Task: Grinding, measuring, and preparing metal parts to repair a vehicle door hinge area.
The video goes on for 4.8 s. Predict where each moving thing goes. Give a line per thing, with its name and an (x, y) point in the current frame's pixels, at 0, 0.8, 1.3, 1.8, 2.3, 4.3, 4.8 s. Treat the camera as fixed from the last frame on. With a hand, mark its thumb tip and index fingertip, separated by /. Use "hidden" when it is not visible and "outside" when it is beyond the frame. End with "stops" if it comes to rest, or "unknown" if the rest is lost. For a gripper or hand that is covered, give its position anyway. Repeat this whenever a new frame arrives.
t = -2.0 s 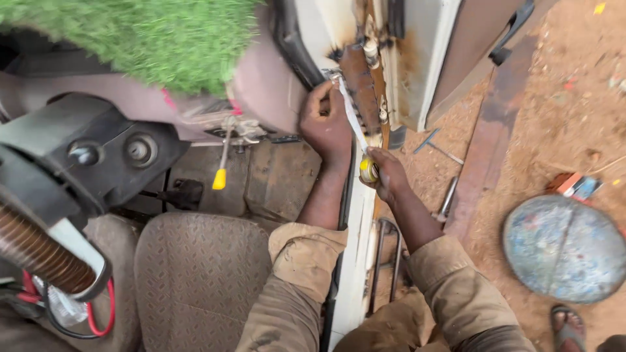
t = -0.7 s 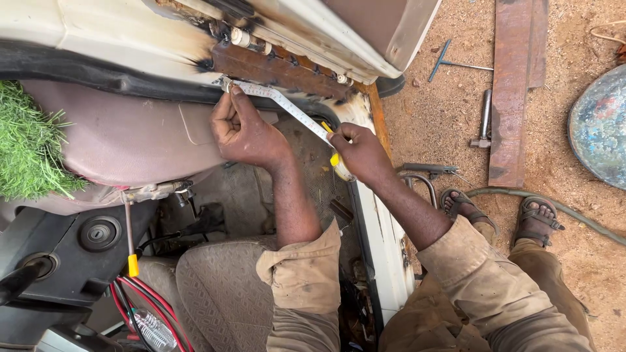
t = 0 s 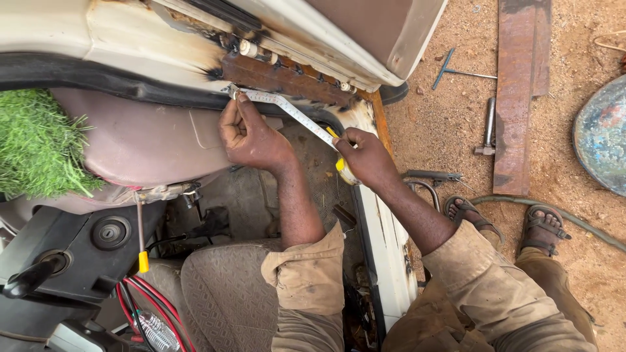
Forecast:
yellow tape measure: (346, 169) (391, 189) (473, 213) (488, 212) (478, 185) (473, 182) (411, 178)
left hand: (241, 99)/(238, 96) (295, 126)/(294, 128) (466, 194)/(467, 194) (481, 190)/(488, 190) (474, 172)/(466, 176) (486, 163)/(484, 157) (409, 161)/(410, 155)
right hand: (334, 141)/(345, 153) (373, 172)/(371, 178) (481, 199)/(471, 190) (531, 166)/(533, 171) (501, 160)/(501, 161) unknown

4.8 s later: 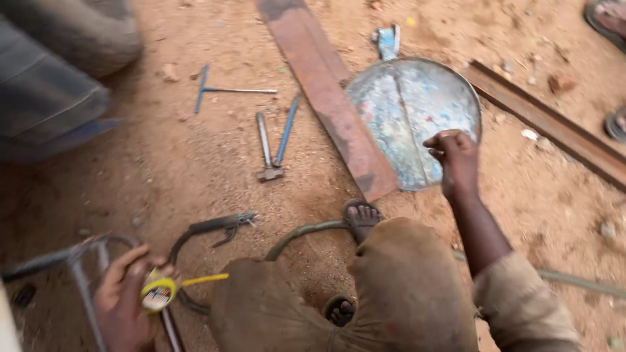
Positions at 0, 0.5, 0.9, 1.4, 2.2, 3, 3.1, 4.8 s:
yellow tape measure: (158, 292) (171, 298) (167, 291) (182, 296) (186, 282) (193, 274) (190, 271) hidden
rusty flat metal strip: (323, 93) (326, 63) (305, 68) (279, 81) (291, 65) (324, 99) (321, 103) outside
left hand: (139, 266)/(145, 250) (139, 279)/(153, 276) (164, 279)/(166, 269) (193, 273)/(192, 264) (199, 264)/(199, 253) (205, 255)/(204, 246) (205, 254)/(203, 245) unknown
right hand: (442, 135)/(438, 138) (381, 168)/(378, 165) (325, 190)/(317, 196) (316, 207)/(315, 222) (374, 192)/(373, 203) (423, 181)/(414, 182) (400, 176)/(388, 188) outside/(597, 178)

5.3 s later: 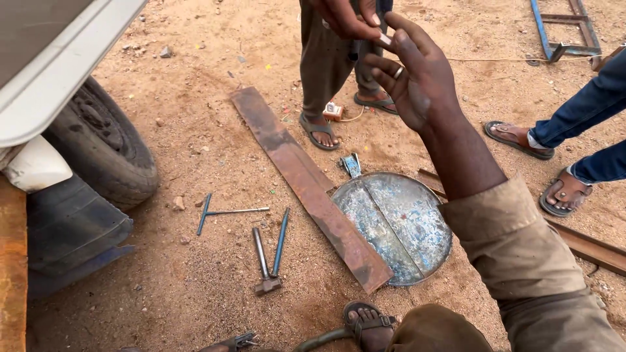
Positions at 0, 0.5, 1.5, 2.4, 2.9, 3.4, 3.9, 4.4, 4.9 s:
yellow tape measure: hidden hidden (359, 285) (358, 246) stops
white chalk stick: (385, 39) (359, 122) (387, 229) hidden hidden (387, 231) (387, 228) (389, 228) (393, 228)
right hand: (400, 37)/(389, 20) (368, 127)/(362, 121) (389, 229)/(385, 230) (381, 218)/(388, 222) (381, 222)/(387, 227) (391, 229)/(388, 229) (385, 230)/(385, 227) (387, 232)/(392, 234) (392, 229)/(389, 228)

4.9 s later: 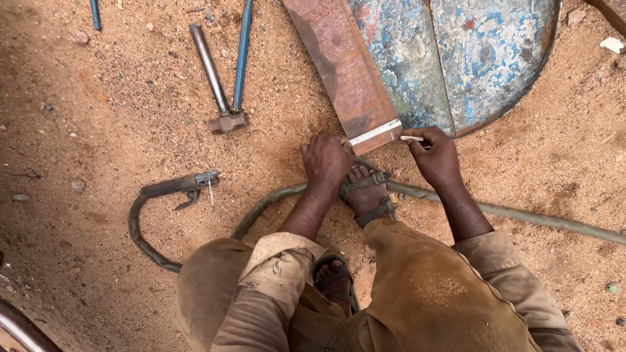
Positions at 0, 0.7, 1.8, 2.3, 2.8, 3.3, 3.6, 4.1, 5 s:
yellow tape measure: (353, 142) (347, 126) (342, 123) (356, 118) (378, 93) (383, 90) (384, 86) (381, 86) (339, 131)
white chalk stick: (411, 139) (401, 119) hidden (434, 139) (421, 123) (392, 110) (387, 98) (385, 95) (380, 90)
left hand: (348, 150)/(340, 149) (336, 137)/(333, 130) (333, 136)/(330, 128) (352, 119)/(348, 106) (369, 76)/(375, 74) (374, 76)/(381, 71) (375, 73)/(379, 70) (373, 73)/(377, 68) (341, 110)/(339, 106)
right hand: (410, 141)/(406, 134) (399, 123)/(398, 115) (398, 120)/(403, 126) (419, 138)/(424, 139) (412, 125)/(415, 123) (391, 111)/(394, 106) (383, 97)/(390, 96) (375, 101)/(377, 104) (385, 86)/(386, 84)

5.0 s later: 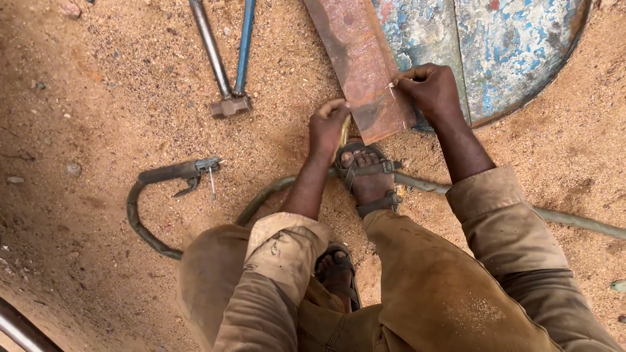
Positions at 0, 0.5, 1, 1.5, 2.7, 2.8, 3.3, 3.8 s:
yellow tape measure: (344, 129) (349, 139) hidden hidden hidden hidden hidden (388, 129)
rusty flat metal strip: (356, 54) (353, 60) (356, 63) (354, 65) (357, 63) (355, 55) (388, 44) (388, 44)
white chalk stick: (392, 85) (389, 85) (392, 91) (394, 99) (414, 138) (417, 154) (408, 86) hidden
left hand: (347, 106)/(346, 102) (356, 116)/(352, 112) (357, 116)/(353, 111) (355, 115)/(350, 110) (356, 114)/(349, 108) (356, 114)/(348, 108) (357, 115)/(355, 115) (366, 139)/(349, 109)
right hand: (397, 81)/(399, 79) (395, 81)/(399, 78) (400, 86)/(405, 85) (402, 94)/(408, 96) (417, 136)/(423, 140) (418, 152)/(425, 155) (414, 88)/(413, 84) (400, 99)/(387, 97)

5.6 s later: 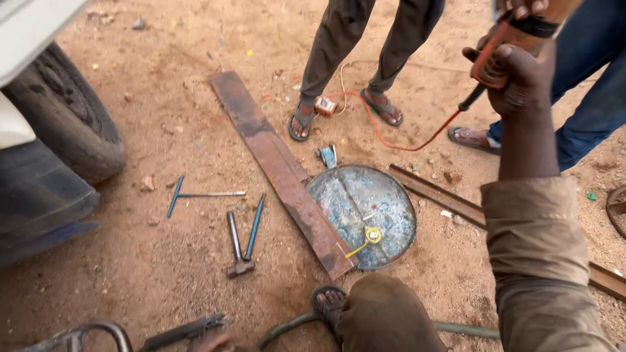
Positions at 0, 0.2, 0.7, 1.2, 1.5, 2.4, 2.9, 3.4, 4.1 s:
rusty flat metal strip: (280, 168) (280, 168) (280, 168) (280, 168) (280, 168) (316, 164) (311, 168) (301, 174) (300, 182)
orange angle grinder: (523, 34) (502, 117) (426, 199) (435, 178) (441, 175) (426, 245) (425, 247) (424, 244) (419, 241)
right hand: (505, 47)/(517, 14) (477, 134)/(482, 118) (428, 211)/(411, 199) (427, 182)/(418, 181) (430, 188)/(439, 177) (426, 261)/(431, 247) (425, 264)/(433, 249) (424, 262)/(434, 244) (418, 258)/(429, 245)

